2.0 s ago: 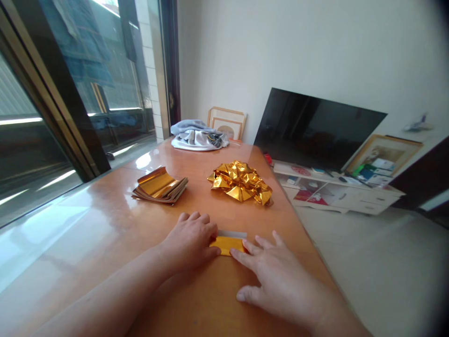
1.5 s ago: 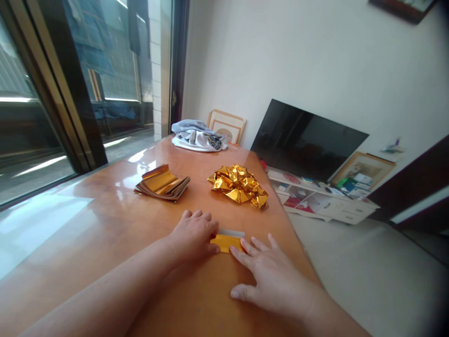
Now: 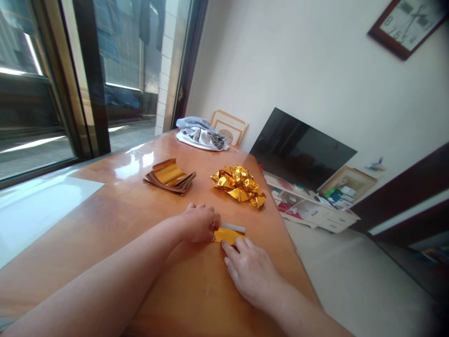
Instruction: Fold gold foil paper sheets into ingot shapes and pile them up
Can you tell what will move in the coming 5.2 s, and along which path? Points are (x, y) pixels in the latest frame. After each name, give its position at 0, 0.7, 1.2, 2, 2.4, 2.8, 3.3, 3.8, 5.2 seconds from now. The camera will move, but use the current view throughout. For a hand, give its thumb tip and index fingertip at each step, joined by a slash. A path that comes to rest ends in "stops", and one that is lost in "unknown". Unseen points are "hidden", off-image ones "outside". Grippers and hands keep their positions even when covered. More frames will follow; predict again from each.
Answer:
left hand: (214, 240)/(217, 231) (219, 236)/(216, 229) (219, 234)/(216, 229) (220, 232)/(216, 228) (213, 224)/(217, 230) (210, 228)/(217, 230) (215, 231)/(216, 229) (211, 225)/(216, 228) (219, 225)/(215, 226)
right hand: (229, 258)/(223, 244) (228, 257)/(225, 244) (245, 258)/(241, 248) (240, 235)/(234, 234) (223, 245)/(226, 241) (224, 238)/(225, 241) (224, 234)/(225, 238) (229, 230)/(229, 237) (231, 242)/(224, 232)

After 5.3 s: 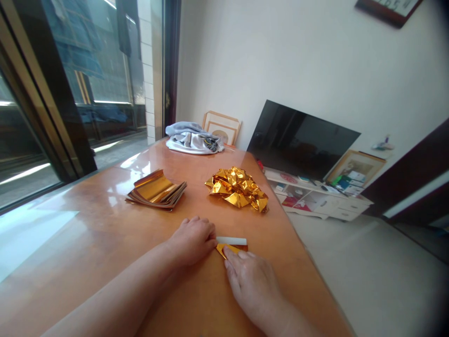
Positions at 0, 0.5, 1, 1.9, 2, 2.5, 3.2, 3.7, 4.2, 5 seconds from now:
gold foil paper sheet: (230, 246) (230, 247) (233, 247) (237, 247) (237, 248) (239, 251) (237, 251) (237, 250) (236, 249) (240, 251)
left hand: (216, 242)/(211, 244) (214, 241)/(212, 241) (210, 236)/(215, 238) (218, 248)/(226, 249) (218, 249)/(227, 250) (225, 252)/(230, 256) (219, 247)/(226, 243) (217, 247)/(227, 244) (214, 243)/(223, 235) (229, 251)/(230, 257)
right hand: (231, 263)/(222, 250) (228, 265)/(223, 250) (228, 265)/(225, 250) (230, 272)/(225, 253) (229, 274)/(224, 255) (238, 281)/(232, 268) (239, 281)/(235, 272) stops

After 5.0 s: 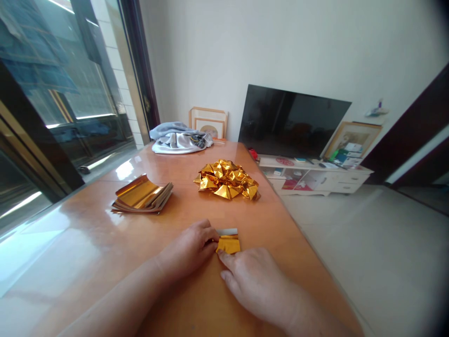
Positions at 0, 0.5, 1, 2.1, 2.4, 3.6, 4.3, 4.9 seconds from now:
right hand: (228, 271)/(223, 263) (245, 258)/(246, 261) (242, 252)/(244, 250) (240, 248)/(232, 247) (235, 242)/(233, 243) (228, 236)/(233, 239) (228, 236)/(235, 237) (238, 229)/(239, 231)

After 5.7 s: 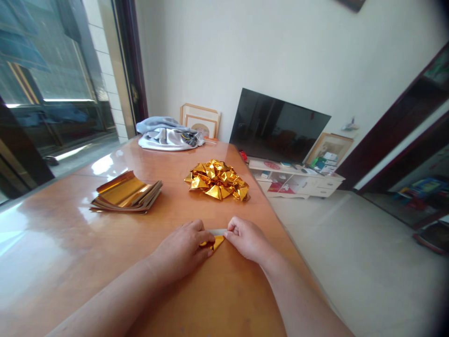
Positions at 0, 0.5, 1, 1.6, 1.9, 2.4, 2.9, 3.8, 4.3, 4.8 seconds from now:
left hand: (213, 249)/(214, 246) (211, 251)/(215, 247) (213, 251)/(215, 250) (211, 248)/(215, 250) (211, 249)/(214, 251) (215, 250)/(213, 248) (212, 250)/(212, 248) (212, 249)/(212, 247) (206, 241)/(211, 247) (201, 242)/(209, 232)
right hand: (227, 234)/(231, 235) (228, 233)/(230, 235) (222, 252)/(218, 258) (219, 271)/(212, 259) (220, 266)/(211, 253) (223, 260)/(224, 265) (221, 245)/(230, 244) (232, 233)/(233, 233) (222, 237)/(220, 233) (225, 237)/(223, 239)

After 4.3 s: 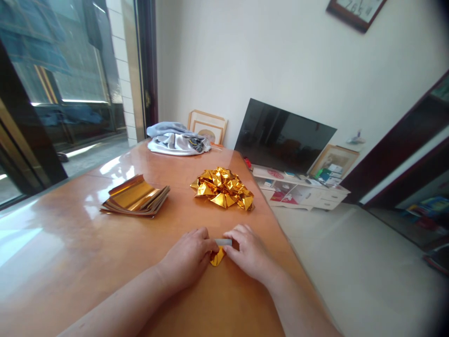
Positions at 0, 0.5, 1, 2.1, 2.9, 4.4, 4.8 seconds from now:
gold foil paper sheet: (219, 253) (216, 254) (218, 255) (215, 254) (219, 246) (221, 238) (220, 241)
left hand: (211, 250)/(216, 257) (206, 251)/(214, 241) (208, 250)/(208, 254) (210, 250)/(206, 249) (225, 238)/(214, 238) (220, 225)/(217, 238) (218, 230)/(214, 237)
right hand: (227, 247)/(225, 242) (230, 248)/(229, 249) (231, 249)/(230, 254) (220, 252)/(220, 247) (224, 239)/(222, 243) (235, 236)/(230, 243) (233, 238)/(232, 249)

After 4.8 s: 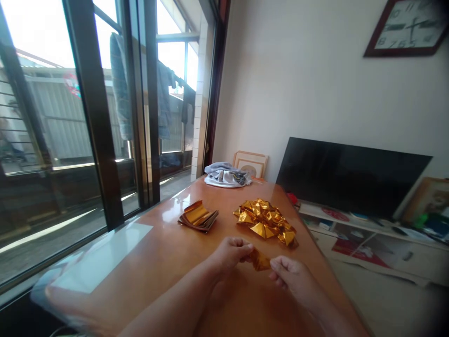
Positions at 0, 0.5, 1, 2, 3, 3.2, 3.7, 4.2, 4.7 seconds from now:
left hand: (258, 246)/(254, 254) (254, 244)/(251, 253) (253, 242)/(248, 253) (264, 255)/(262, 259) stops
right hand: (272, 261)/(272, 275) (272, 264)/(275, 280) (276, 261)/(277, 276) (265, 263)/(266, 271) (264, 257)/(262, 267) (264, 257)/(263, 267) (264, 255)/(262, 265) (259, 260)/(258, 270) (258, 261)/(258, 272)

